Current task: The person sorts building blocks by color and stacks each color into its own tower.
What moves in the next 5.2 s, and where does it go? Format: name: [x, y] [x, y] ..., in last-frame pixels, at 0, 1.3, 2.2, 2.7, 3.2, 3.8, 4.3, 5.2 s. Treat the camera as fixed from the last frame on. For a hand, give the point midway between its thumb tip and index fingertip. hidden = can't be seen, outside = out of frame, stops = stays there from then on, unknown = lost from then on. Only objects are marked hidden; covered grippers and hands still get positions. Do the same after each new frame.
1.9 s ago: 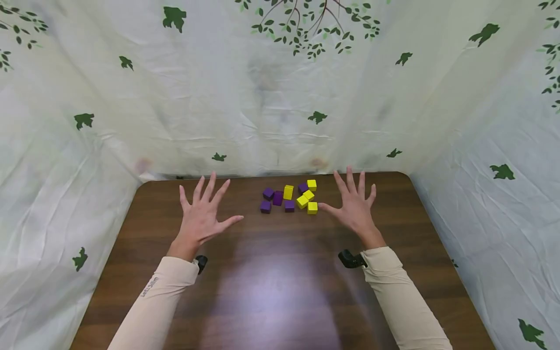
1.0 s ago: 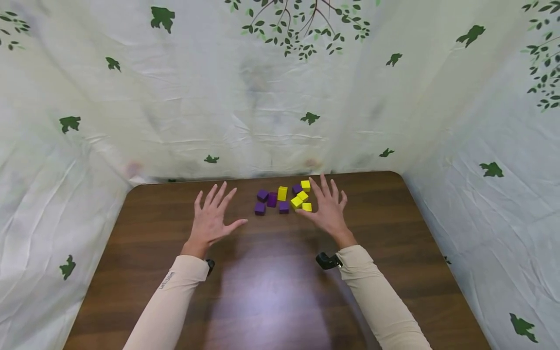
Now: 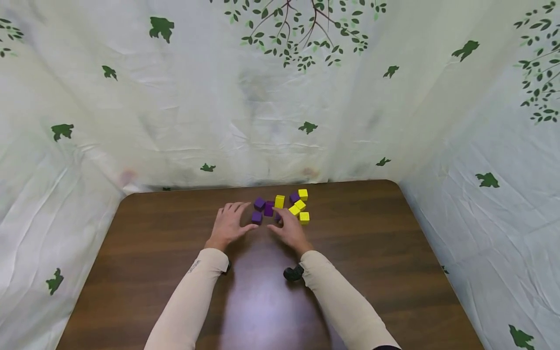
purple cube: [256, 218] [253, 233] [232, 246] stops
left hand: [246, 214] [244, 233] [223, 248] stops
right hand: [262, 217] [247, 233] [227, 246] [248, 246] [276, 228] [275, 218] [274, 217] [271, 223]

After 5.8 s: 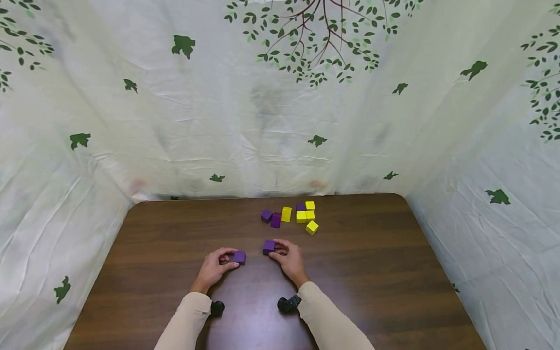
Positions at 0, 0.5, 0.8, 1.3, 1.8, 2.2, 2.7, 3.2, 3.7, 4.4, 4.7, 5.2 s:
purple cube: [269, 247] [255, 255] [250, 257] stops
right hand: [263, 246] [250, 254] [245, 256] [245, 256] [245, 257] [247, 254] [262, 232] [263, 217] [259, 216] [258, 215] [258, 216] [255, 225]

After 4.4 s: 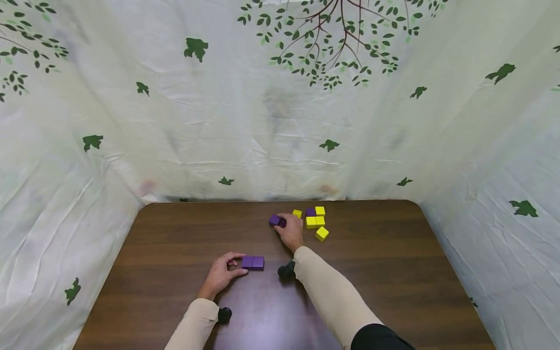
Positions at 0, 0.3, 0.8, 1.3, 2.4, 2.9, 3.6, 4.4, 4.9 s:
purple cube: [275, 221] [274, 221] [271, 230] [265, 239] [249, 256] stops
right hand: [267, 220] [267, 220] [264, 230] [259, 239] [244, 255] [241, 257] [242, 257] [297, 220] [307, 209]

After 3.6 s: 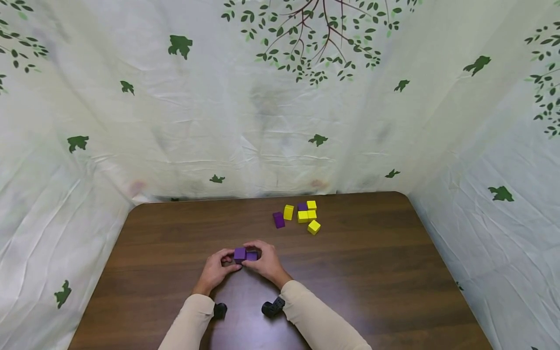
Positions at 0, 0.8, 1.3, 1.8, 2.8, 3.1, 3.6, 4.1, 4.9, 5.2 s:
purple cube: [302, 207] [302, 207] [302, 207] [301, 207] [299, 209] [300, 206] [300, 210] [293, 219] [273, 235] [266, 241]
right hand: [235, 254] [289, 215] [298, 204] [297, 205] [292, 209] [292, 207] [292, 209] [285, 218] [265, 235] [258, 240]

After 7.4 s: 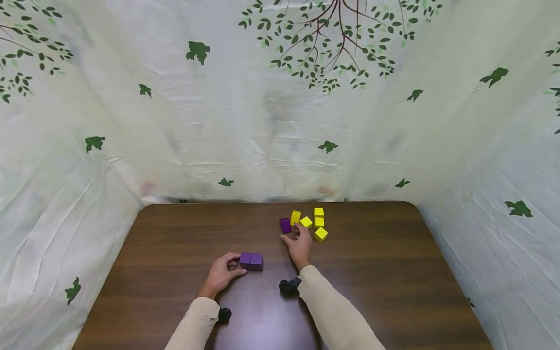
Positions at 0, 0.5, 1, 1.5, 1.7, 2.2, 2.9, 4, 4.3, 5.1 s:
purple triangular block: [285, 226] [285, 225] [284, 226] [284, 228] [283, 231] [282, 238] [275, 243] [253, 252] [252, 255] [251, 256]
right hand: [280, 229] [277, 225] [278, 226] [278, 228] [277, 230] [276, 238] [269, 243] [247, 251] [247, 254] [245, 255]

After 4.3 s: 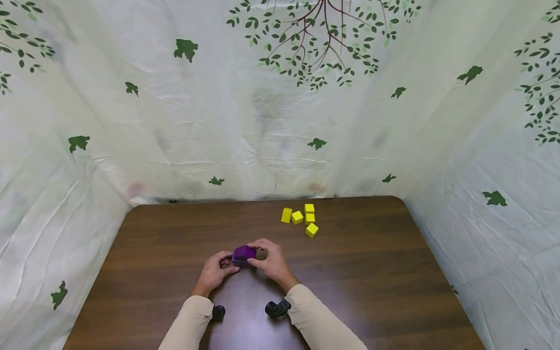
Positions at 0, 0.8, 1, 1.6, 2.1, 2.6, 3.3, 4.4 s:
left hand: [230, 262] [230, 262] [230, 262] [230, 262] [230, 262] [221, 282] [306, 237] [302, 238]
right hand: [239, 252] [237, 253] [236, 253] [238, 254] [264, 257] [298, 256] [311, 231] [304, 238]

